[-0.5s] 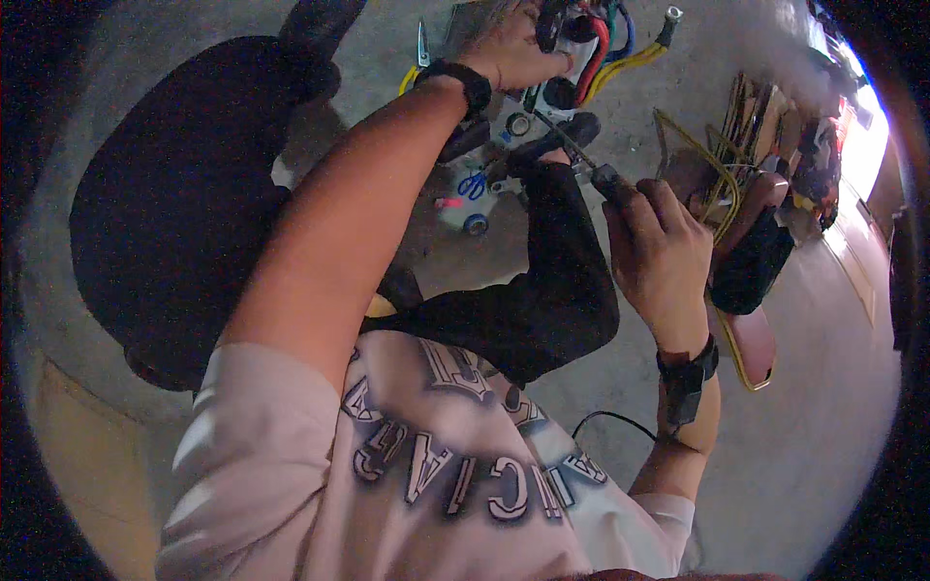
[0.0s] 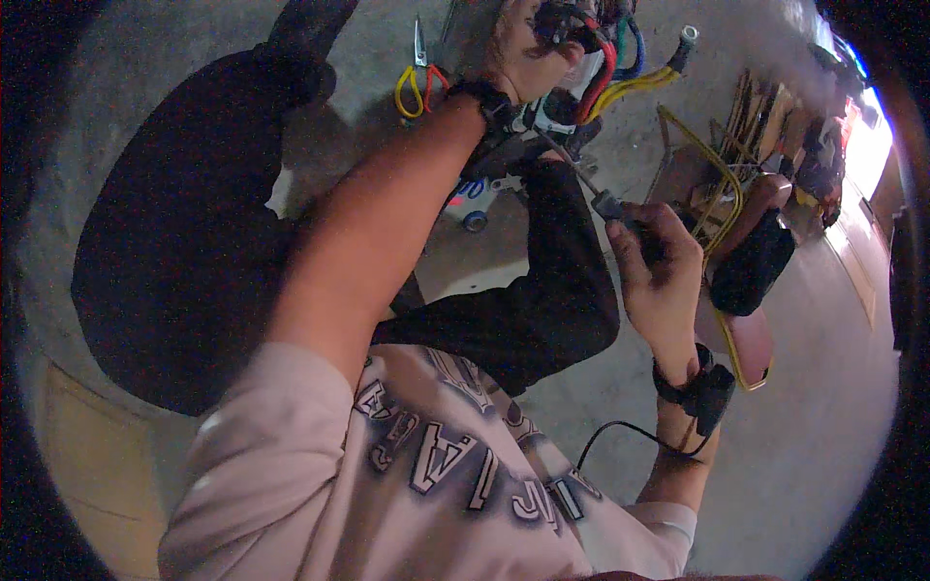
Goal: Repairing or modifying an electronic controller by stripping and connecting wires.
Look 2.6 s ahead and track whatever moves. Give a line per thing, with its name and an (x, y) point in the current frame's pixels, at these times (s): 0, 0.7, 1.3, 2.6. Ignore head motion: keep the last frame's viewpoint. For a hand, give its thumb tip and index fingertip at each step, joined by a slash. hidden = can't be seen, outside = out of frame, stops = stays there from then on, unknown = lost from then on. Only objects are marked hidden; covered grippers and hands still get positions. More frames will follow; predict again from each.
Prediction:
screwdriver with dark handle: (602, 200) (577, 219) (571, 229) (562, 263)
electronic controller with colored wire bundle: (578, 68) (564, 63) (557, 64) (558, 95)
left hand: (570, 42)/outside (557, 37)/outside (549, 38)/outside (533, 87)/(511, 11)
right hand: (616, 233)/(625, 217) (603, 273)/(603, 218) (595, 270)/(594, 222) (583, 324)/(581, 264)

